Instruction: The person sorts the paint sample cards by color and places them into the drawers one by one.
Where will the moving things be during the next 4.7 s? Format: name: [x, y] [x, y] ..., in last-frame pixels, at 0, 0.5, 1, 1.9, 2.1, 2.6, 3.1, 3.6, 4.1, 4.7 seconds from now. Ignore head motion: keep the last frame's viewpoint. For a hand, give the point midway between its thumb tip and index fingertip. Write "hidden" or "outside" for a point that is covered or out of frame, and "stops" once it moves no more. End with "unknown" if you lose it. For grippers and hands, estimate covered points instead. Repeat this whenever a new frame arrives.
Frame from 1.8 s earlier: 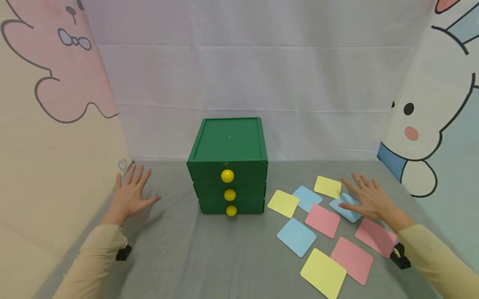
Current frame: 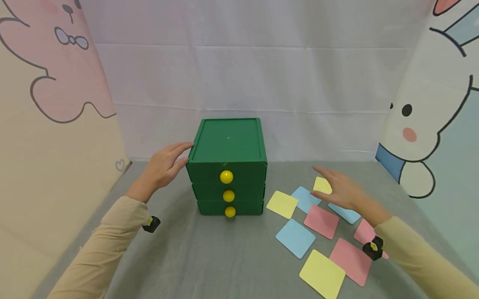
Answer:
green top drawer with yellow knob: [226, 173] [226, 173] [226, 173] [226, 173] [226, 173] [227, 172] [226, 175] [226, 185] [225, 195] [224, 204]
right hand: [312, 180] [287, 177] [258, 181] [226, 180] [225, 179] [224, 179] [225, 182] [225, 193] [224, 205] [223, 214]

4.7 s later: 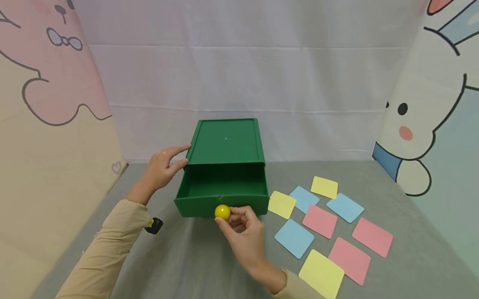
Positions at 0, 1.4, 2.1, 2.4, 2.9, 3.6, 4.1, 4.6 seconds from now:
yellow paint sample card: [321, 273] [321, 273] [321, 273] [321, 273] [322, 271] [324, 273] [325, 261] [323, 203]
right hand: [221, 216] [236, 217] [294, 230] [312, 245] [318, 267] [320, 259] [322, 237] [323, 186]

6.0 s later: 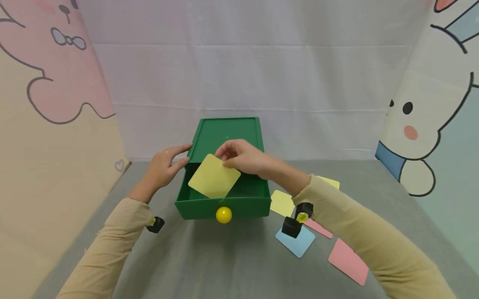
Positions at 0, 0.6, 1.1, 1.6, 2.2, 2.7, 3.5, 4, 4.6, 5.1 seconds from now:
yellow paint sample card: [214, 177] [206, 185] [205, 192] [214, 195] stops
right hand: [219, 162] [211, 170] [210, 176] [212, 175] [219, 164] [259, 148] [288, 192] [288, 208] stops

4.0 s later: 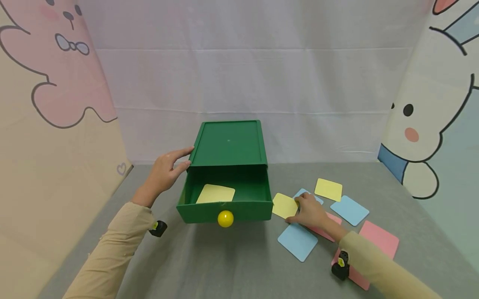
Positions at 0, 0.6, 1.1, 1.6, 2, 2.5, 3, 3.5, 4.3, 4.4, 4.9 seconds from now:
yellow paint sample card: [284, 206] [283, 207] [283, 207] [283, 207] [286, 205] [297, 182] [304, 151] [277, 136] [230, 184] [229, 186] [227, 190]
right hand: [289, 211] [289, 213] [289, 213] [289, 206] [296, 200] [310, 177] [318, 145] [291, 128] [242, 172] [240, 174] [238, 181]

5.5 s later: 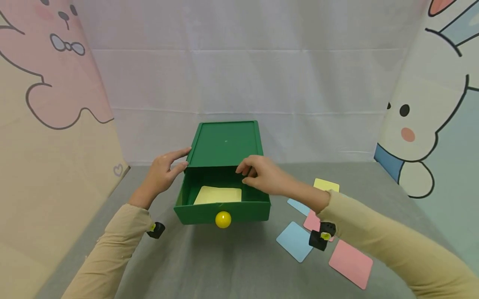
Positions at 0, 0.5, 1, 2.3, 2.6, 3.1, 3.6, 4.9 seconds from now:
yellow paint sample card: [326, 186] [326, 186] [326, 186] [327, 190] [328, 190] [328, 188] [325, 177] [298, 148]
right hand: [240, 177] [284, 157] [323, 179] [332, 188] [334, 187] [338, 180] [335, 169] [311, 137]

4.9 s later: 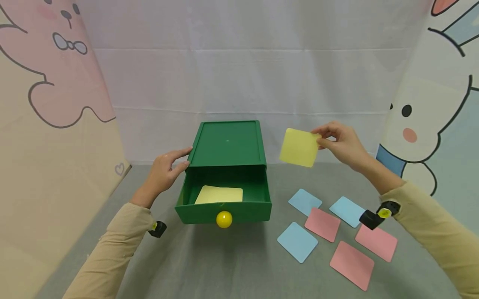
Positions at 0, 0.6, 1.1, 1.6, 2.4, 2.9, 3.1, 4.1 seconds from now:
yellow paint sample card: [300, 147] [270, 147] [244, 174] [242, 189] [245, 193] stops
right hand: [313, 137] [285, 137] [258, 163] [253, 177] [263, 171] [275, 172] [272, 183] [225, 226]

